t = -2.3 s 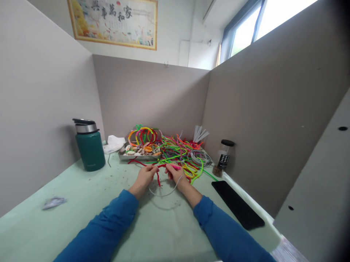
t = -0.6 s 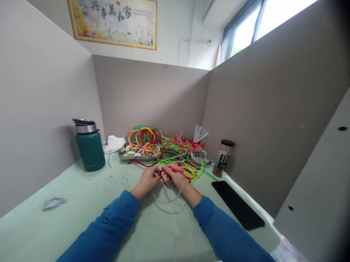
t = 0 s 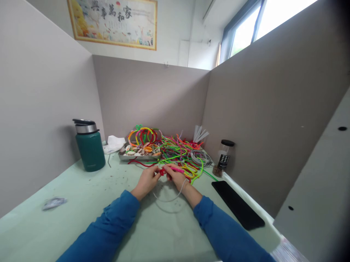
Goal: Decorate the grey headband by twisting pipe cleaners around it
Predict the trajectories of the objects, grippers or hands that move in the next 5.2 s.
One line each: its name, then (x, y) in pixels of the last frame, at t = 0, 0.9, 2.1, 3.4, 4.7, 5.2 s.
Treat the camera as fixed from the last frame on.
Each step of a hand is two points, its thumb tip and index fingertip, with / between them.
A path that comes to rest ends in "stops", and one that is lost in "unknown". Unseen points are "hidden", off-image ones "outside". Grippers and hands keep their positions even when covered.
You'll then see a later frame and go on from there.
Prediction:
grey headband: (168, 201) (167, 196) (169, 195) (171, 185) (162, 169) (166, 175)
red pipe cleaner: (161, 172) (159, 169) (161, 169) (164, 168) (161, 178) (165, 179)
left hand: (161, 174)/(162, 175) (163, 170)/(161, 178) (159, 167)/(159, 168) (161, 170)/(164, 169) (161, 172)/(161, 176) (163, 176)/(162, 177)

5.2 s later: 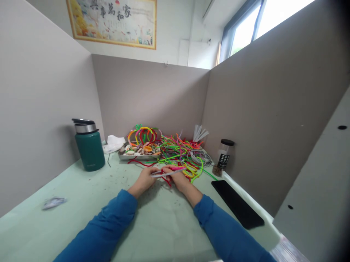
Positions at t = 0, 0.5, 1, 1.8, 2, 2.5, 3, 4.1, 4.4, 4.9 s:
grey headband: (166, 174) (168, 163) (168, 160) (165, 159) (164, 162) (164, 171) (163, 171) (167, 165) stops
red pipe cleaner: (165, 178) (166, 175) (166, 175) (161, 167) (160, 168) (160, 167) (160, 167) (162, 169) stops
left hand: (163, 175)/(162, 176) (160, 172)/(160, 171) (160, 172)/(159, 169) (162, 168)/(158, 174) (161, 168)/(158, 175) (161, 169)/(160, 174) (160, 169)/(158, 175) (160, 171)/(162, 168) (160, 171)/(162, 169) (161, 170)/(162, 172)

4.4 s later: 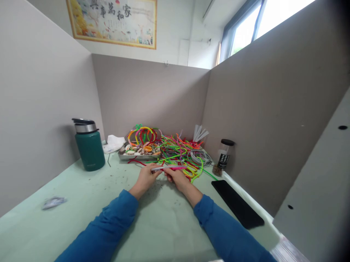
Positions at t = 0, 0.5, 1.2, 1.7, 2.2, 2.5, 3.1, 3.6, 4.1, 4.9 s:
grey headband: (167, 167) (167, 168) (166, 166) (165, 174) (161, 168) (161, 160) (160, 155) (159, 153) (159, 154) (162, 155)
red pipe cleaner: (162, 170) (162, 171) (159, 175) (160, 177) (157, 176) (158, 175) (159, 174) (159, 174) (160, 173) (162, 168)
left hand: (161, 171)/(162, 169) (162, 170)/(162, 172) (162, 170)/(160, 175) (162, 169)/(161, 174) (160, 168)/(158, 177) (161, 171)/(158, 179) (160, 173)/(156, 177) (159, 173)/(156, 178) (161, 172)/(161, 176) (163, 171)/(160, 170)

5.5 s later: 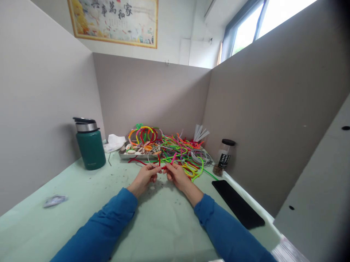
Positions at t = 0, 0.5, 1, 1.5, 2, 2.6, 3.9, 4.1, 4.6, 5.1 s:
grey headband: (162, 154) (162, 154) (160, 155) (155, 157) (160, 155) stops
red pipe cleaner: (161, 166) (160, 167) (158, 168) (156, 171) (160, 171) (161, 170) (159, 173) stops
right hand: (167, 164)/(165, 170) (166, 166)/(164, 170) (163, 169)/(161, 169) (161, 172)/(158, 170) (164, 168)/(162, 167) (166, 165)/(164, 168) (165, 166)/(165, 169) (165, 165)/(165, 169) (165, 166)/(164, 169) (164, 167)/(164, 172)

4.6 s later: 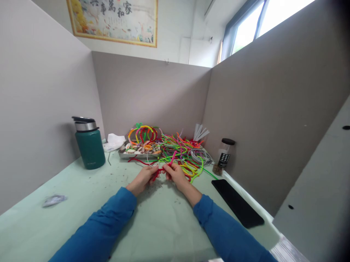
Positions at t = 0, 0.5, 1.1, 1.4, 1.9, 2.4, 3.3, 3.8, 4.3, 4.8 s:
left hand: (160, 165)/(159, 175) (162, 166)/(159, 175) (159, 167)/(158, 164) (161, 170)/(163, 165) (163, 168)/(162, 174) (163, 169)/(161, 173) (162, 170)/(160, 174) (161, 169)/(160, 172) (160, 168)/(156, 162) (161, 169)/(161, 171)

